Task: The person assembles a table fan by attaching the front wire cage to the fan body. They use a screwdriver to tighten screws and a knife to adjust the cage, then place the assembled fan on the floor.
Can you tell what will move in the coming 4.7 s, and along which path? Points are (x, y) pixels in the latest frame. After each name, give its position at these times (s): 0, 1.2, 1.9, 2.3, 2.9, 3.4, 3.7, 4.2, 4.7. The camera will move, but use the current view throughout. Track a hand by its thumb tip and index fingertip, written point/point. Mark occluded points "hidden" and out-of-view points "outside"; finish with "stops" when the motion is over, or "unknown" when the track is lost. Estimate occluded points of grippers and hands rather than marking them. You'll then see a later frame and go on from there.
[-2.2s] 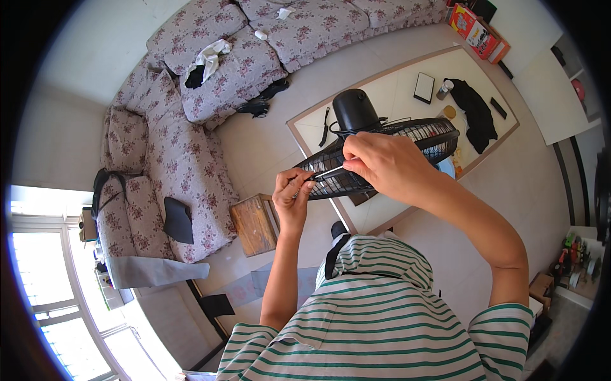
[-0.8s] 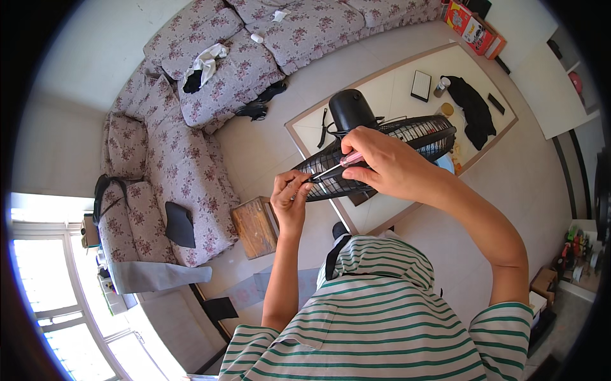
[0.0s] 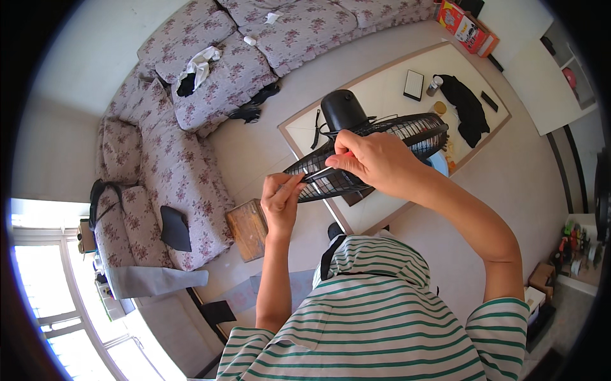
red-handled screwdriver: (331, 166) (335, 166) (336, 168) (372, 154) (393, 208) (359, 193) (361, 192) (366, 192) (360, 193)
right hand: (342, 163)/(353, 153) (341, 168)/(347, 160) (340, 175)/(347, 160) (371, 156)/(380, 138) (384, 192)/(385, 178) (364, 180)/(370, 177) (364, 178)/(372, 176) (367, 182)/(378, 177) (361, 184)/(372, 178)

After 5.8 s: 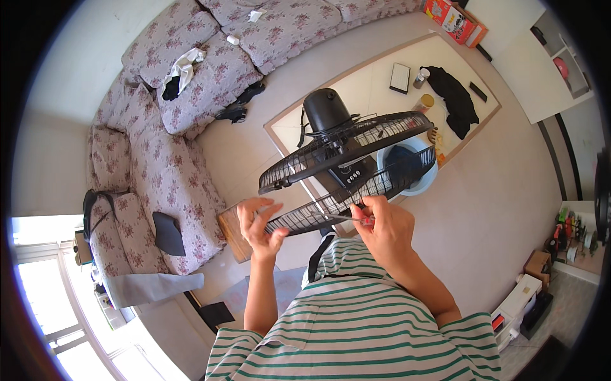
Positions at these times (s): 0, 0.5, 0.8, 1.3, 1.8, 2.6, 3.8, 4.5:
round wire front fan cage: (357, 196) (390, 223) (444, 256) (506, 278) (523, 263) (517, 206) (458, 274) (416, 295)
red-handled screwdriver: (356, 219) (395, 254) (449, 269) (499, 283) (519, 287) (526, 245) (491, 263) (460, 267)
left hand: (294, 229)/(277, 205) (336, 272)/(321, 249) (384, 285)/(383, 268) (461, 294)/(466, 284) (494, 279)/(498, 275) (504, 245)/(507, 243) (439, 308)/(420, 313) (411, 327)/(402, 331)
right hand: (352, 210)/(364, 205) (391, 246)/(406, 242) (446, 262)/(458, 261) (498, 287)/(505, 286) (518, 286)/(520, 285) (524, 242)/(520, 241) (486, 275)/(482, 265) (459, 284)/(452, 270)

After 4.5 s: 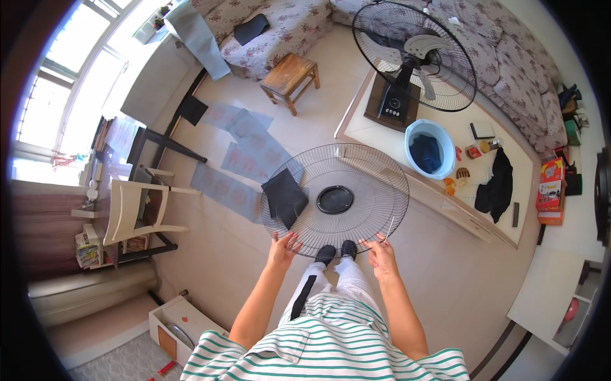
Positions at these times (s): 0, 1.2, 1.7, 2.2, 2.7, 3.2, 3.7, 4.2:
round wire front fan cage: (335, 199) (357, 198) (354, 193) (350, 200) (348, 199) (374, 217) (380, 240) (379, 236)
red-handled screwdriver: (387, 236) (397, 256) (393, 260) (388, 269) (386, 268) (396, 296) (398, 291) (384, 266)
left hand: (289, 236)/(279, 231) (309, 241)/(304, 225) (300, 239)/(297, 218) (296, 246)/(292, 226) (295, 246)/(292, 225) (315, 257)/(317, 234) (334, 243)/(333, 246) (349, 249)/(339, 244)
right hand: (371, 245)/(377, 234) (381, 260)/(388, 246) (375, 262)/(384, 247) (371, 268)/(380, 255) (369, 266)/(377, 253) (378, 291)/(389, 276) (381, 289)/(387, 283) (373, 264)/(379, 264)

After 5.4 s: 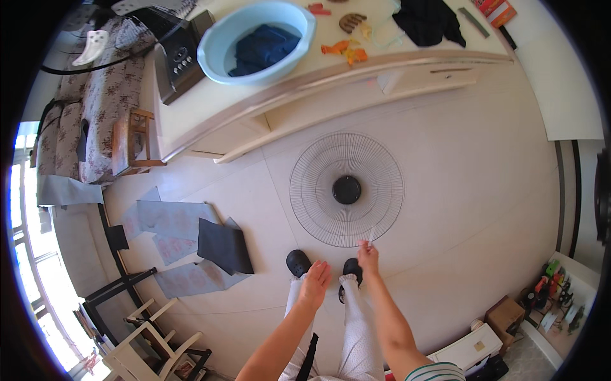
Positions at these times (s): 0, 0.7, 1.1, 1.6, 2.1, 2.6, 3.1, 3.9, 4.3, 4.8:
red-handled screwdriver: (370, 241) (246, 246) (157, 185) (212, 115) (215, 83) stops
small wooden stool: (132, 143) (132, 143) (132, 143) (132, 143) (132, 143) (132, 143) (132, 143) (132, 143) (132, 142) (145, 153)
left hand: (317, 265)/(319, 260) (247, 267)/(264, 247) (151, 217)/(176, 206) (151, 166)/(171, 165) (162, 160)/(180, 162) (154, 167)/(173, 168) (124, 174)/(140, 173) (109, 184)/(117, 186) (125, 173)/(124, 178) (143, 189)/(138, 189)
right hand: (359, 242)/(359, 243) (271, 251)/(271, 235) (185, 196)/(192, 189) (226, 120)/(229, 122) (240, 108)/(258, 105) (195, 166)/(202, 162) (158, 174)/(156, 172) (127, 158)/(143, 160) (138, 153)/(155, 156) (153, 166)/(166, 169)

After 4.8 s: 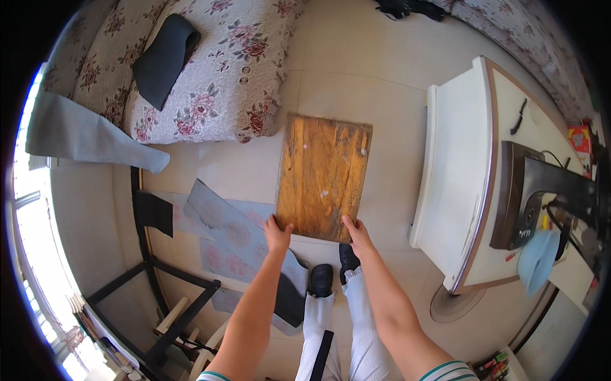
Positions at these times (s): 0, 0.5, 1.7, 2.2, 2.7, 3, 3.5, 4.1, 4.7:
small wooden stool: (324, 177) (344, 225) (393, 305) (404, 332) (382, 344) (371, 350) (364, 335) (372, 333) (383, 353)
left hand: (292, 225)/(271, 214) (321, 308)/(302, 291) (376, 307)/(385, 288) (400, 319)/(421, 304) (364, 335)/(373, 315) (361, 340)/(368, 324) (354, 327)/(353, 324) (362, 323)/(359, 320) (407, 338)/(425, 334)
right hand: (345, 217)/(347, 218) (359, 262)/(358, 261) (388, 320)/(388, 314) (392, 347)/(393, 338) (381, 352)/(387, 341) (370, 353)/(374, 343) (363, 344)/(365, 339) (369, 337)/(370, 333) (411, 333)/(415, 326)

